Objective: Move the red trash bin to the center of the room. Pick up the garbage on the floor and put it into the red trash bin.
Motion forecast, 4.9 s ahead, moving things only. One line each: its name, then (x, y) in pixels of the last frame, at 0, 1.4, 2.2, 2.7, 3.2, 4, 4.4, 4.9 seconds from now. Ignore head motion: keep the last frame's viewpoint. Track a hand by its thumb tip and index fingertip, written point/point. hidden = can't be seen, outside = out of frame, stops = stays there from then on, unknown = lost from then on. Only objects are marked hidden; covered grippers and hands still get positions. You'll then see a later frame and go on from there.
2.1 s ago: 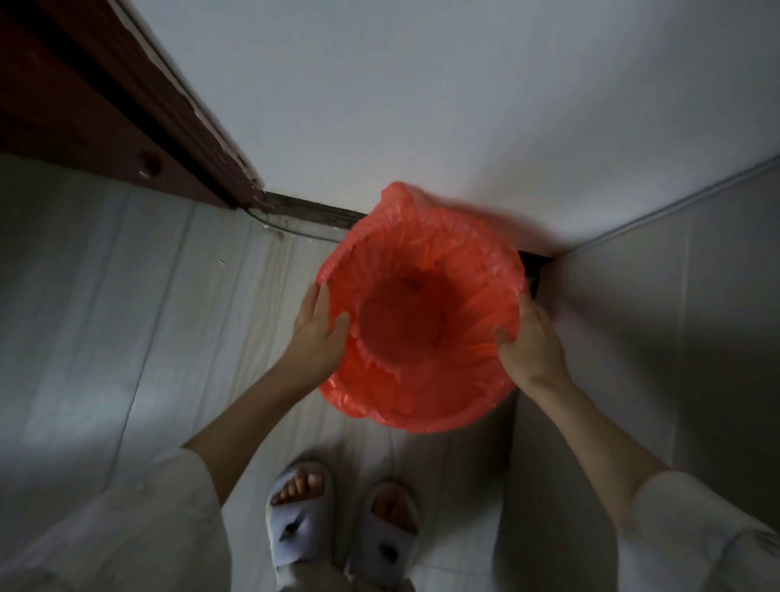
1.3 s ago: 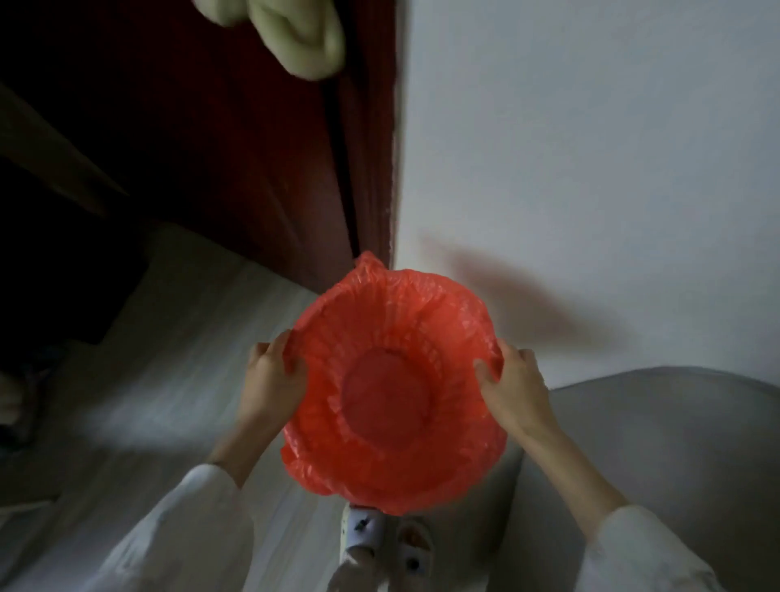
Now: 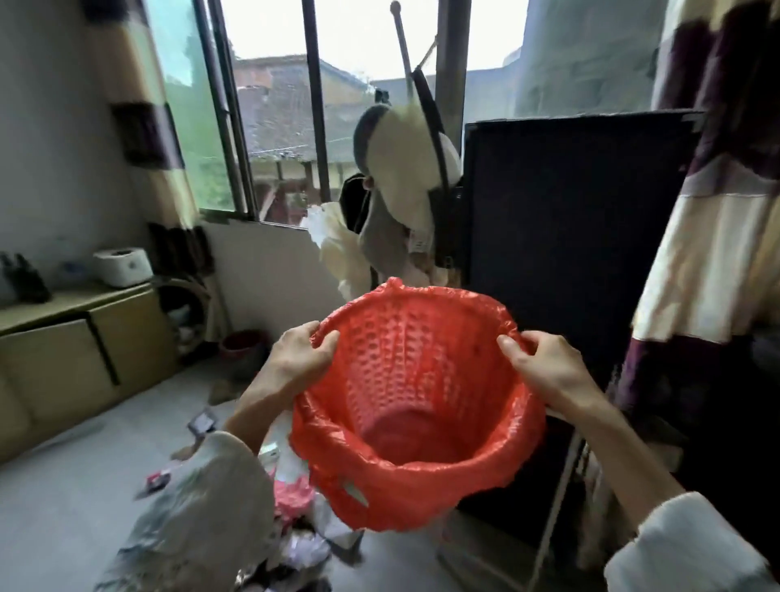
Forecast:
red trash bin with red liner: (417, 403) (41, 316) (89, 317) (133, 416) (157, 465) stops
left hand: (336, 328)/(339, 337) outside (43, 303)/(36, 309) (98, 404)/(97, 408) (120, 461)/(125, 461) (131, 458)/(129, 450) (154, 489)/(164, 484) (176, 546)/(186, 519)
right hand: (498, 330)/(506, 338) (87, 268)/(102, 284) (122, 288)/(132, 297) (165, 390)/(169, 395) (185, 440)/(188, 443) (184, 447)/(188, 447) (186, 489)/(193, 484) (197, 550)/(209, 523)

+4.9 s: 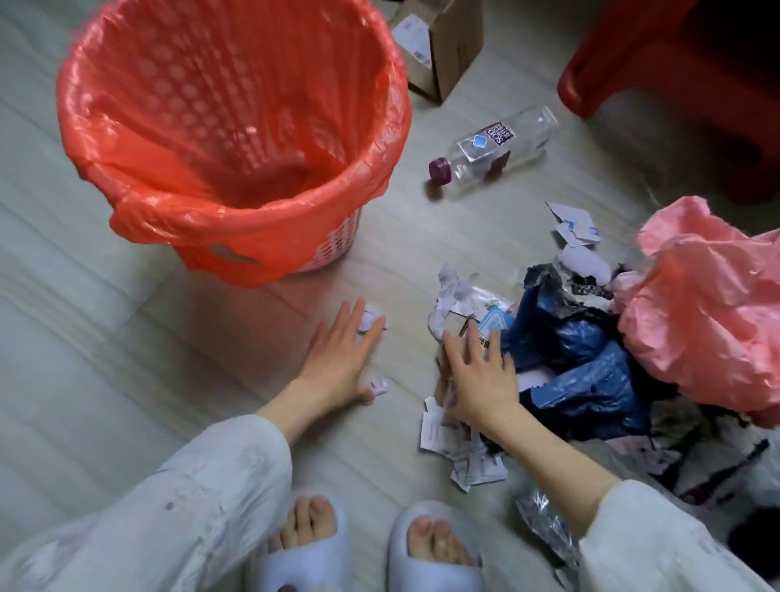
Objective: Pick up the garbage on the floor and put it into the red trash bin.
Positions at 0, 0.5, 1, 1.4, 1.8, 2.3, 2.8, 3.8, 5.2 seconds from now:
small crumpled white paper: (372, 319) (373, 387) (340, 272) outside hidden hidden hidden hidden hidden
bunch of paper and cardboard scraps: (450, 330) (435, 350) (459, 232) outside (313, 155) (299, 173) stops
green striped wrapper: hidden hidden (466, 334) (303, 220) (390, 238) (369, 258) hidden hidden hidden
white card with black border: (453, 382) (453, 382) (453, 382) (453, 382) (453, 382) (453, 382) (453, 382) (381, 346) (250, 198)
torn white printed paper: (441, 431) (441, 431) (441, 431) (441, 431) (441, 431) (441, 431) (441, 431) (436, 429) (438, 164)
left hand: (383, 384)/(381, 311) (377, 384)/(373, 391) (341, 263)/(356, 247) (172, 79)/(192, 55) (194, 144)/(230, 150) (338, 210)/(349, 177) (239, 183)/(272, 148) (360, 394)/(383, 356) (263, 156)/(272, 143)
right hand: (446, 398)/(450, 327) (438, 375)/(430, 359) (476, 233)/(465, 194) outside (282, 91)/(322, 49) (366, 99)/(354, 143) (373, 119)/(346, 114) (458, 454)/(448, 409) (468, 172)/(458, 141)

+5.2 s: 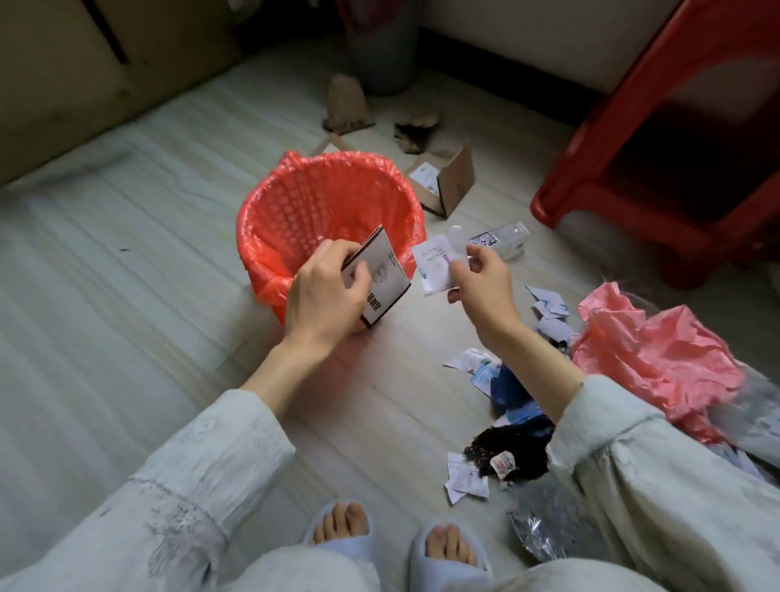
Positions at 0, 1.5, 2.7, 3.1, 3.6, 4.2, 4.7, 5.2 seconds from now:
small white printed label: (466, 477) (466, 477) (443, 462) (418, 342) (347, 276) (328, 276) stops
black plastic scrap: (506, 449) (495, 444) (478, 431) (460, 346) (368, 248) (367, 255) stops
white wrapper with green mark: (468, 360) (468, 360) (468, 360) (468, 360) (468, 360) (468, 360) (468, 360) (423, 358)
blue and white packaging strip: (484, 378) (484, 378) (484, 378) (484, 378) (484, 378) (484, 378) (484, 378) (472, 367)
left hand: (358, 258)/(359, 251) (460, 478)/(460, 455) (427, 443)/(429, 432) (402, 348)/(403, 345) (327, 237)/(314, 214) (438, 375)/(453, 350) (451, 389)/(465, 370) (403, 374)/(420, 354)
right hand: (455, 264)/(450, 248) (503, 489)/(491, 464) (477, 426)/(472, 418) (463, 325)/(458, 317) (390, 210)/(401, 212) (500, 359)/(504, 340) (521, 396)/(524, 371) (486, 373)/(485, 353)

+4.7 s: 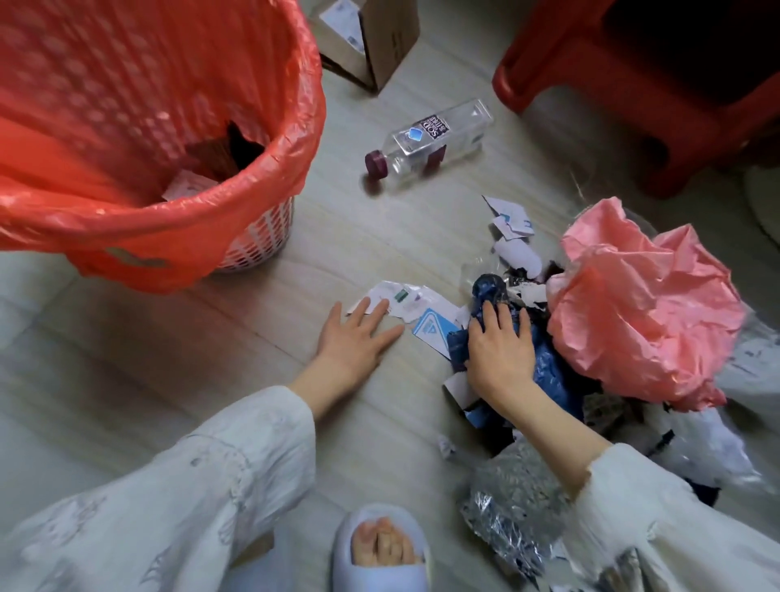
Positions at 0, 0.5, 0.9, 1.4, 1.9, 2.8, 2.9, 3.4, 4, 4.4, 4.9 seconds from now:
white wrapper with green mark: (400, 299) (345, 312) (343, 335) (325, 264) (56, 54) hidden hidden hidden hidden hidden hidden
blue and white packaging strip: (435, 331) (413, 316) (401, 317) (404, 295) outside hidden hidden hidden hidden hidden hidden
curled white paper piece: (461, 389) (461, 389) (461, 389) (461, 389) (461, 389) (461, 389) (461, 389) (437, 378) (394, 368) (269, 342) hidden
dark blue plastic bag: (536, 360) (536, 360) (536, 360) (536, 360) (536, 360) (536, 360) (536, 360) (500, 359) (518, 387) hidden hidden
left hand: (386, 346)/(404, 318) (318, 333)/(343, 301) (315, 349)/(336, 319) (290, 284)/(299, 261) outside (414, 377)/(429, 357) (422, 386)/(432, 360) (423, 389)/(421, 356) (366, 375)/(369, 342) (247, 336)/(246, 252) (85, 147)/outside
right hand: (474, 350)/(479, 316) (431, 321)/(430, 295) (405, 319)/(406, 296) (416, 200)/(414, 214) outside (502, 336)/(509, 307) (480, 337)/(504, 276) (505, 378)/(501, 364) (522, 321)/(489, 285) (662, 164)/(604, 165) outside

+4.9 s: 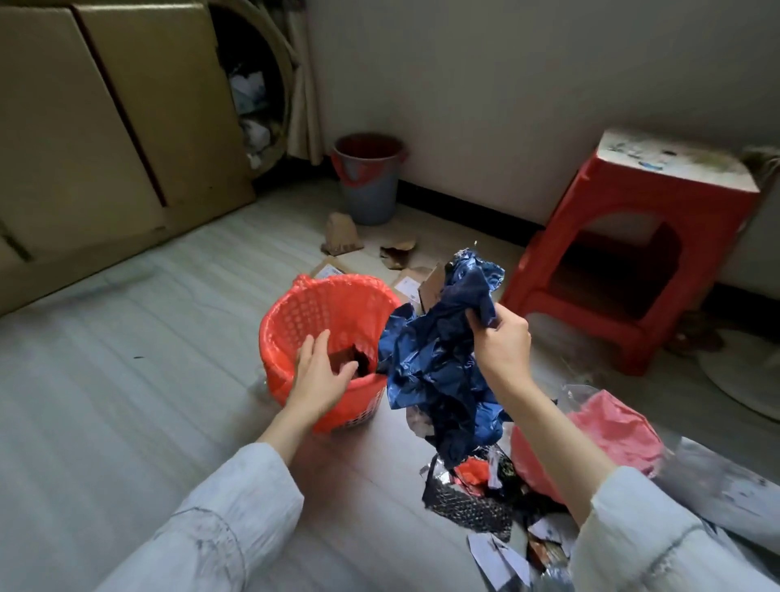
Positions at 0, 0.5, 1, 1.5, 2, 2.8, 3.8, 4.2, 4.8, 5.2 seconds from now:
red trash bin with red liner: (331, 348) (331, 348) (331, 348) (344, 373) (369, 431) (351, 423) stops
dark blue plastic bag: (445, 360) (409, 288) (331, 323) (336, 358) (364, 404) (378, 437) stops
left hand: (355, 361)/(326, 326) (378, 293)/(351, 241) (310, 339)/(308, 313) (341, 399)/(338, 420) (397, 444)/(390, 397) (383, 432)/(384, 415) (396, 419)/(397, 397) (500, 437)/(514, 415) (544, 580)/(560, 539) (486, 591)/(500, 573)
right hand: (471, 310)/(472, 329) (435, 258)/(436, 247) (394, 352)/(390, 351) (406, 420)/(397, 424) (421, 457)/(419, 433) (424, 435)/(420, 387) (425, 419)/(426, 390) (561, 454)/(560, 415) outside/(671, 548) outside

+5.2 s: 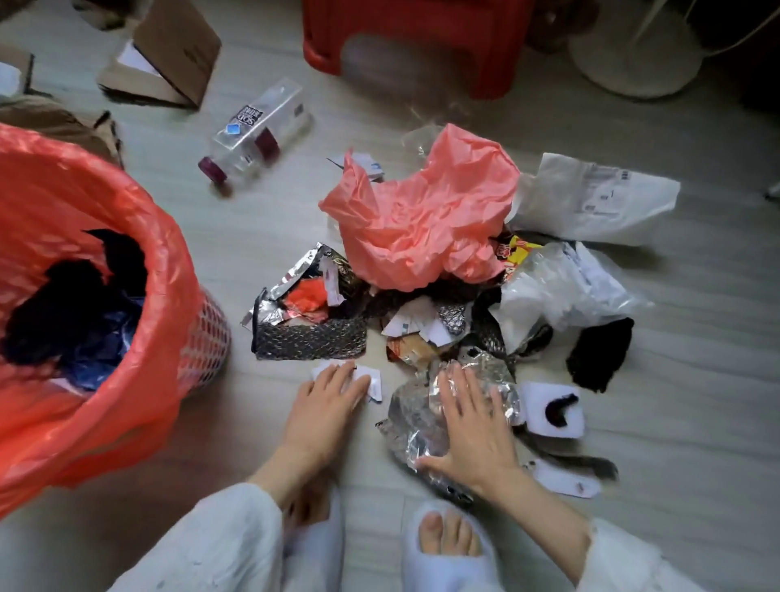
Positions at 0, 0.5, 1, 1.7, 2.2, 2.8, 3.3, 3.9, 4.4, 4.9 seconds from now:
folded white paper scrap: (357, 378) (359, 391) (375, 319) hidden hidden hidden hidden hidden hidden hidden
silver foil snack bag: (439, 417) (458, 411) (485, 343) outside (77, 276) (10, 303) outside (34, 323) outside outside
white paper slip: hidden hidden (455, 339) hidden outside outside stops
left hand: (346, 415)/(361, 388) (332, 418)/(336, 420) (336, 333)/(349, 314) outside outside outside outside outside/(30, 304) outside outside
right hand: (406, 462)/(447, 378) (469, 468)/(450, 410) (476, 336)/(481, 339) outside (42, 265)/(60, 260) (8, 288)/outside outside/(86, 332) (89, 283)/(68, 280) (46, 242)/(33, 221) outside

